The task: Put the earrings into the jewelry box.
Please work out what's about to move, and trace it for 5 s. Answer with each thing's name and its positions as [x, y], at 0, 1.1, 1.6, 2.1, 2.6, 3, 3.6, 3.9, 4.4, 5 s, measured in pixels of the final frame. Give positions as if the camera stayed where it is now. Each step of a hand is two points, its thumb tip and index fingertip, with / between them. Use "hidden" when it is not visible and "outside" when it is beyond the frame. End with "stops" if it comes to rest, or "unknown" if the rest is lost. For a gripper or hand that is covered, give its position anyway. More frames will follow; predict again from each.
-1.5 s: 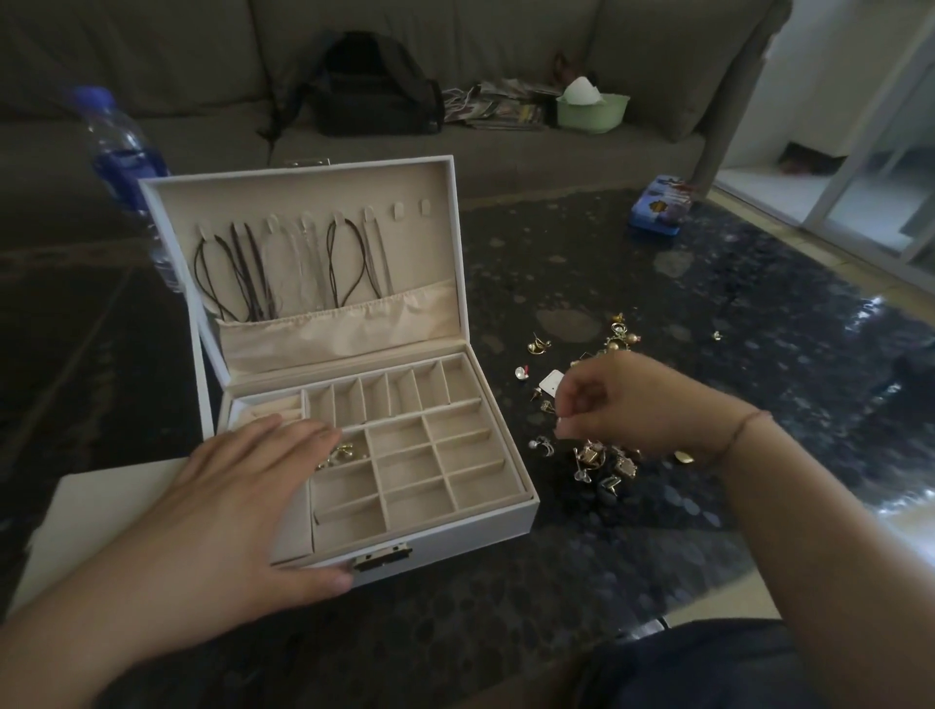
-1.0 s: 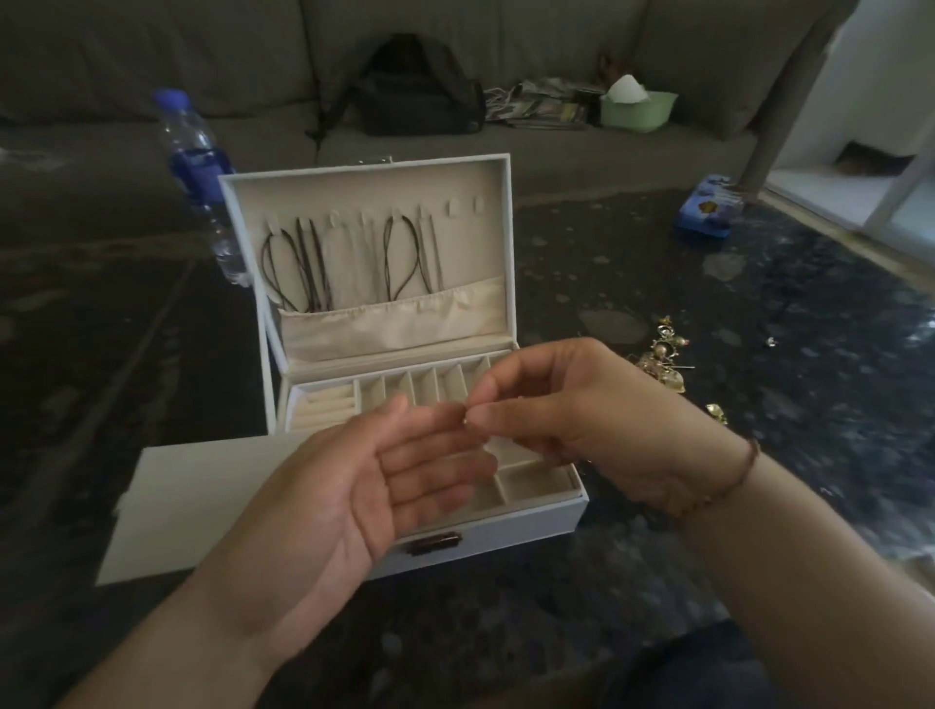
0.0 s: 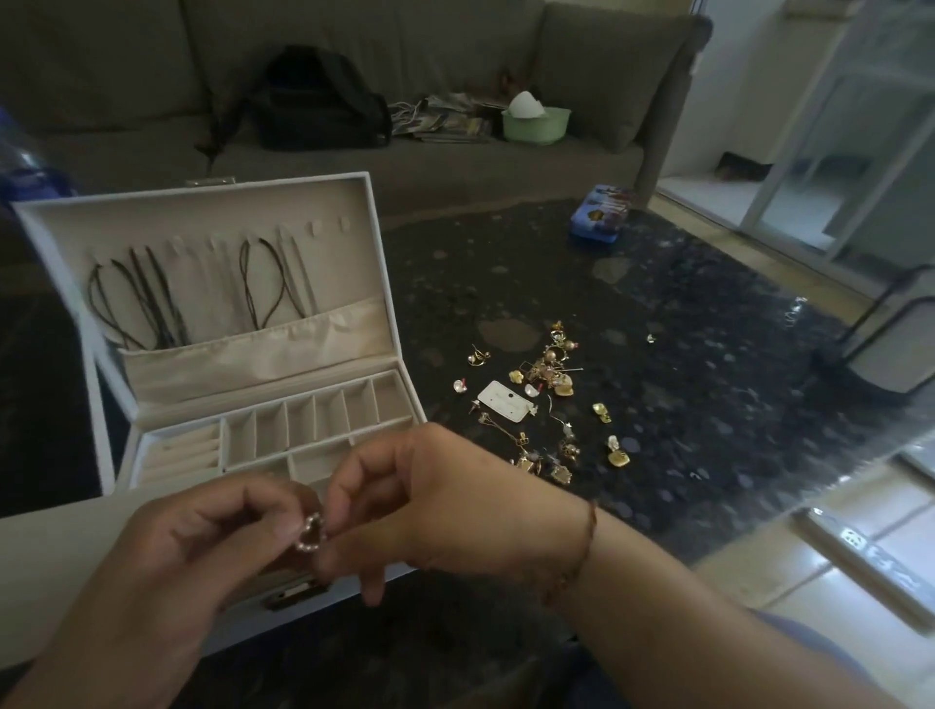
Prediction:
pearl heart earring: [310, 534] [501, 365] [491, 340] [493, 324] [491, 317] [491, 315] hidden hidden hidden hidden
gold beaded hoop earring: hidden hidden hidden hidden [559, 344] [566, 359] [599, 390] [604, 394] [614, 390] hidden
left hand: [313, 572]/[312, 547] [491, 354]/[507, 343] [462, 326]/[484, 326] [437, 286]/[480, 307] [435, 281]/[480, 302] [429, 283]/[476, 302] [582, 484]/[596, 475] [533, 515]/[539, 493] [538, 591]/[554, 570] [526, 587]/[530, 563]
right hand: [330, 567]/[327, 533] [594, 426]/[582, 413] [563, 508]/[541, 453] [530, 412]/[521, 361] [564, 384]/[550, 381] [590, 369]/[558, 347] [609, 388]/[589, 387] [621, 385]/[596, 373] [608, 397]/[602, 385] [634, 368]/[619, 357]

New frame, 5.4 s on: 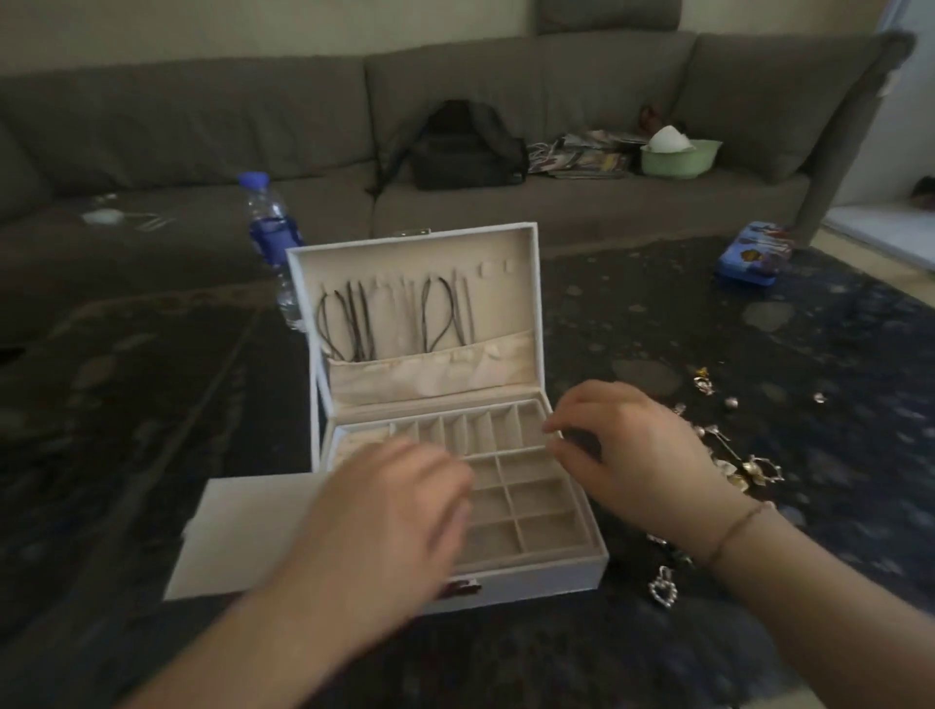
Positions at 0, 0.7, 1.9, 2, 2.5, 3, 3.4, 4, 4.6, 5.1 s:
left hand: [467, 503]/[465, 504] [395, 419]/[406, 421] [388, 423]/[393, 427] [393, 421]/[390, 429] [401, 432]/[371, 455] [380, 442]/[365, 445] [355, 429]/[367, 414] [400, 401]/[406, 400] [397, 406]/[400, 414] [403, 402]/[414, 406]
right hand: [548, 438]/[537, 430] [538, 406]/[537, 391] [543, 403]/[537, 406] [542, 400]/[535, 401] [536, 387]/[528, 390] [527, 386]/[505, 383] [520, 382]/[505, 381] [524, 387]/[506, 390] [534, 389]/[506, 385] [570, 425]/[546, 417]

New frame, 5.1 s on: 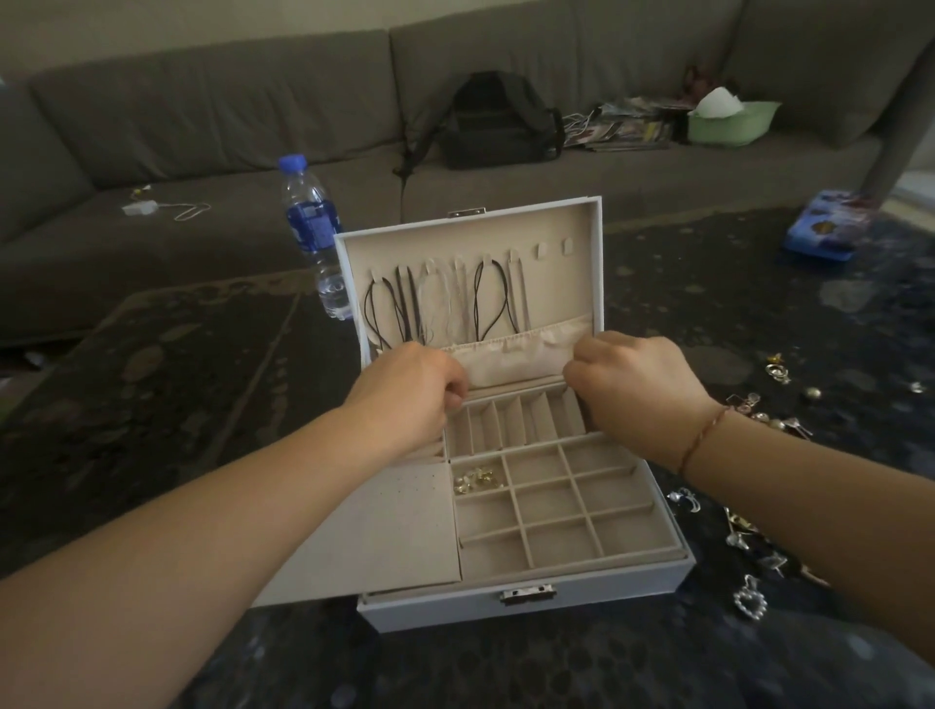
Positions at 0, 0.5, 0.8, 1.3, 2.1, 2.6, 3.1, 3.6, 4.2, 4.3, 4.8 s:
divided jewelry box tray: [507, 475] [507, 475] [507, 475] [507, 475] [508, 463] [437, 436] [343, 449] [305, 467] [242, 466] [243, 474] [272, 481]
left hand: [454, 394]/[465, 398] [461, 410]/[475, 403] [482, 403]/[491, 401] [474, 400]/[491, 398] [458, 393]/[489, 391] [426, 359]/[464, 352] [355, 376]/[396, 376] [327, 391]/[378, 376] [247, 393]/[307, 373] [250, 397]/[306, 384] [282, 398]/[319, 396]
right hand: [635, 419]/[611, 411] [583, 394]/[581, 395] [566, 375]/[566, 382] [604, 413]/[609, 397] [610, 428]/[602, 432] [589, 312]/[578, 308] [625, 344]/[599, 313] [592, 425]/[581, 433] [572, 427]/[574, 437] [567, 434]/[570, 430] [588, 391]/[569, 398]

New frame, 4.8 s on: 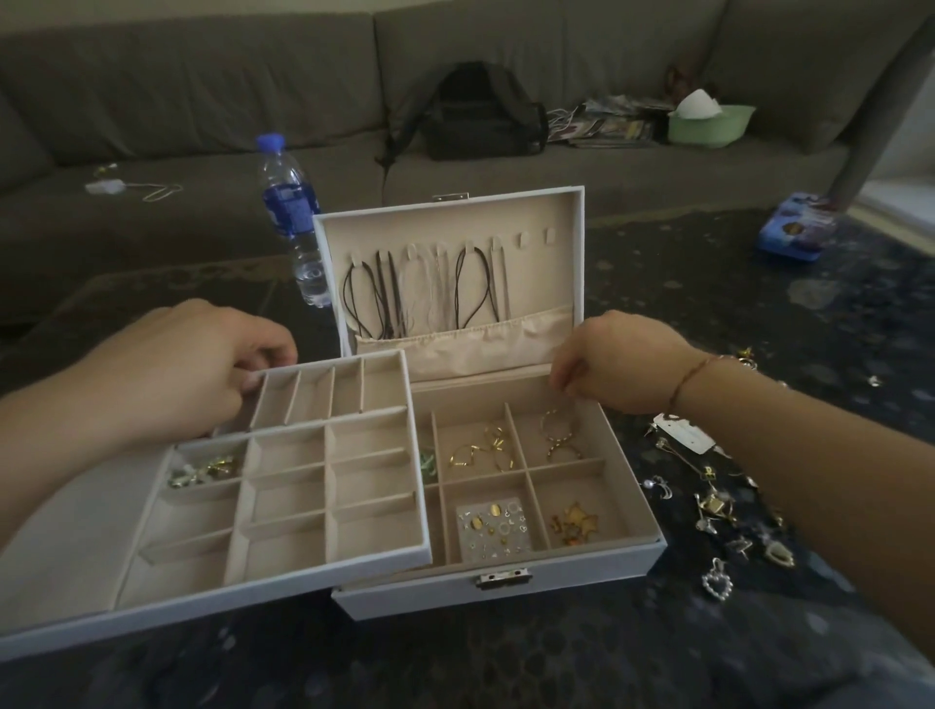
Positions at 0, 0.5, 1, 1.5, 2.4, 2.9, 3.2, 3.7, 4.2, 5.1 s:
divided jewelry box tray: [244, 468] [325, 457] [407, 450] [407, 452] [497, 445] [483, 447] [490, 462] [515, 475] stops
left hand: [256, 383]/[295, 381] [333, 372]/[369, 374] [392, 378]/[453, 372] [389, 383]/[447, 377] [459, 368]/[493, 375] [455, 368]/[489, 364] [464, 382]/[487, 370] [595, 416]/[601, 392] [706, 587]/[708, 580] [726, 603]/[730, 588]
right hand: [567, 380]/[549, 387] [712, 363]/[699, 361] [837, 438]/[817, 426] [816, 458]/[809, 459] [622, 435]/[662, 469] [607, 422]/[650, 467] [609, 436]/[648, 467] [655, 393]/[668, 415] [890, 483]/[894, 482] [800, 591]/[787, 556]

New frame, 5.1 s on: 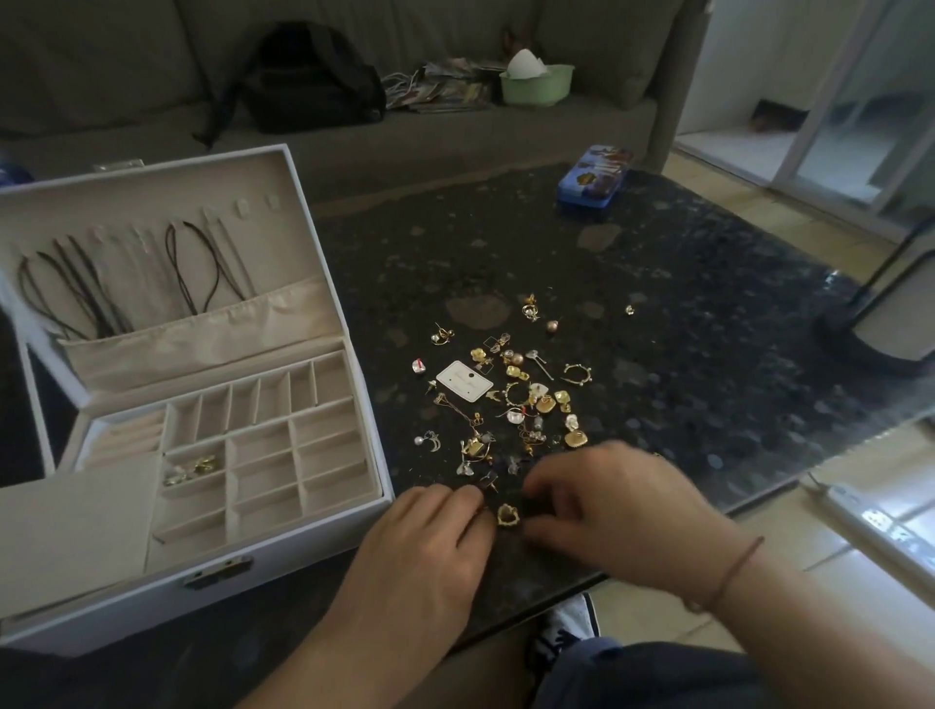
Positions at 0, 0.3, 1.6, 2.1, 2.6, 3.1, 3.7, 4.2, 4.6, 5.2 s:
white earring card: [465, 380] [465, 380] [465, 380] [466, 381] [467, 368] [481, 383] [619, 293] [651, 312] [679, 329] [679, 329]
gold chain drop earring: [459, 409] [459, 409] [459, 409] [459, 409] [459, 409] [459, 409] [459, 409] [459, 409] [459, 411] [483, 370]
left hand: [464, 537]/[479, 522] [477, 537]/[483, 507] [503, 575]/[505, 540] [510, 583]/[503, 542] [531, 503]/[531, 461] [512, 515]/[523, 487] [493, 512]/[522, 493] [465, 520]/[493, 544] [477, 546]/[506, 574] [457, 515]/[497, 519]
right hand: [517, 511]/[517, 482] [581, 442]/[579, 424] [514, 392]/[509, 377] [467, 345]/[466, 343] [519, 376]/[511, 377] [516, 386]/[508, 361] [642, 294]/[639, 284] [621, 324]/[619, 309] [467, 406]/[457, 400] [477, 365]/[482, 367]

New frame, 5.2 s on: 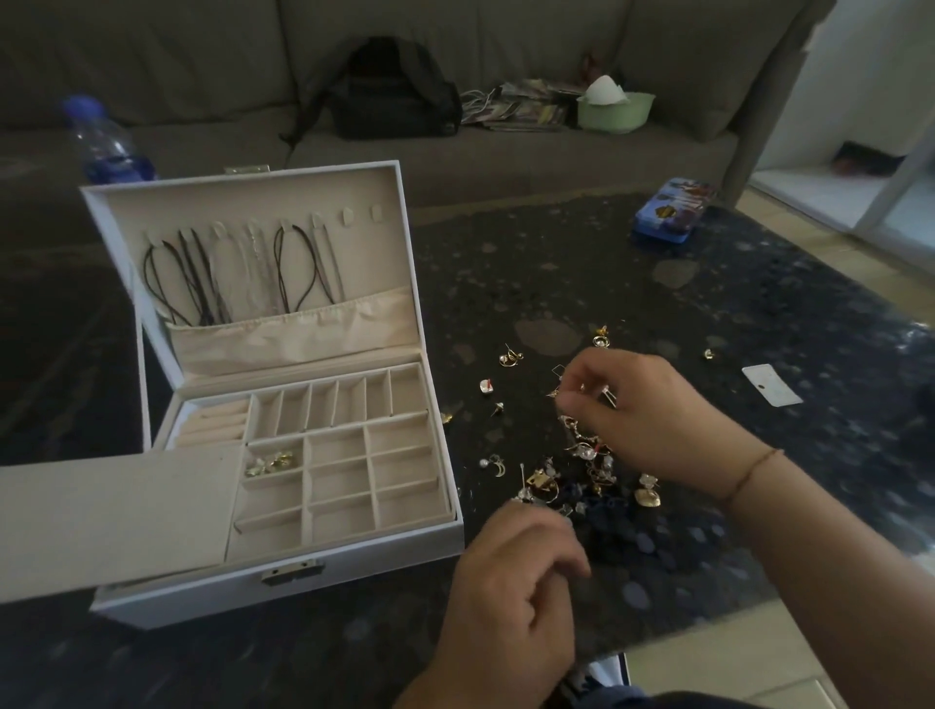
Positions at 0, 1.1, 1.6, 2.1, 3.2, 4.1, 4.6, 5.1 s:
gold beaded hoop earring: [650, 415] [650, 415] [663, 422] [679, 429] [679, 426] [679, 426] [679, 426] hidden
gold chain drop earring: [561, 402] [464, 388] [454, 391] stops
left hand: [529, 551]/[574, 563] [404, 319]/[482, 354] [375, 328]/[454, 358] [364, 330]/[458, 361] [365, 333]/[455, 359] [370, 335]/[459, 358] stops
right hand: [558, 396]/[562, 400] [632, 431]/[614, 418] [643, 480]/[626, 443] [680, 447]/[659, 422] [546, 625]/[513, 545] [610, 552]/[577, 520] [674, 504]/[641, 474] [630, 521]/[608, 500]

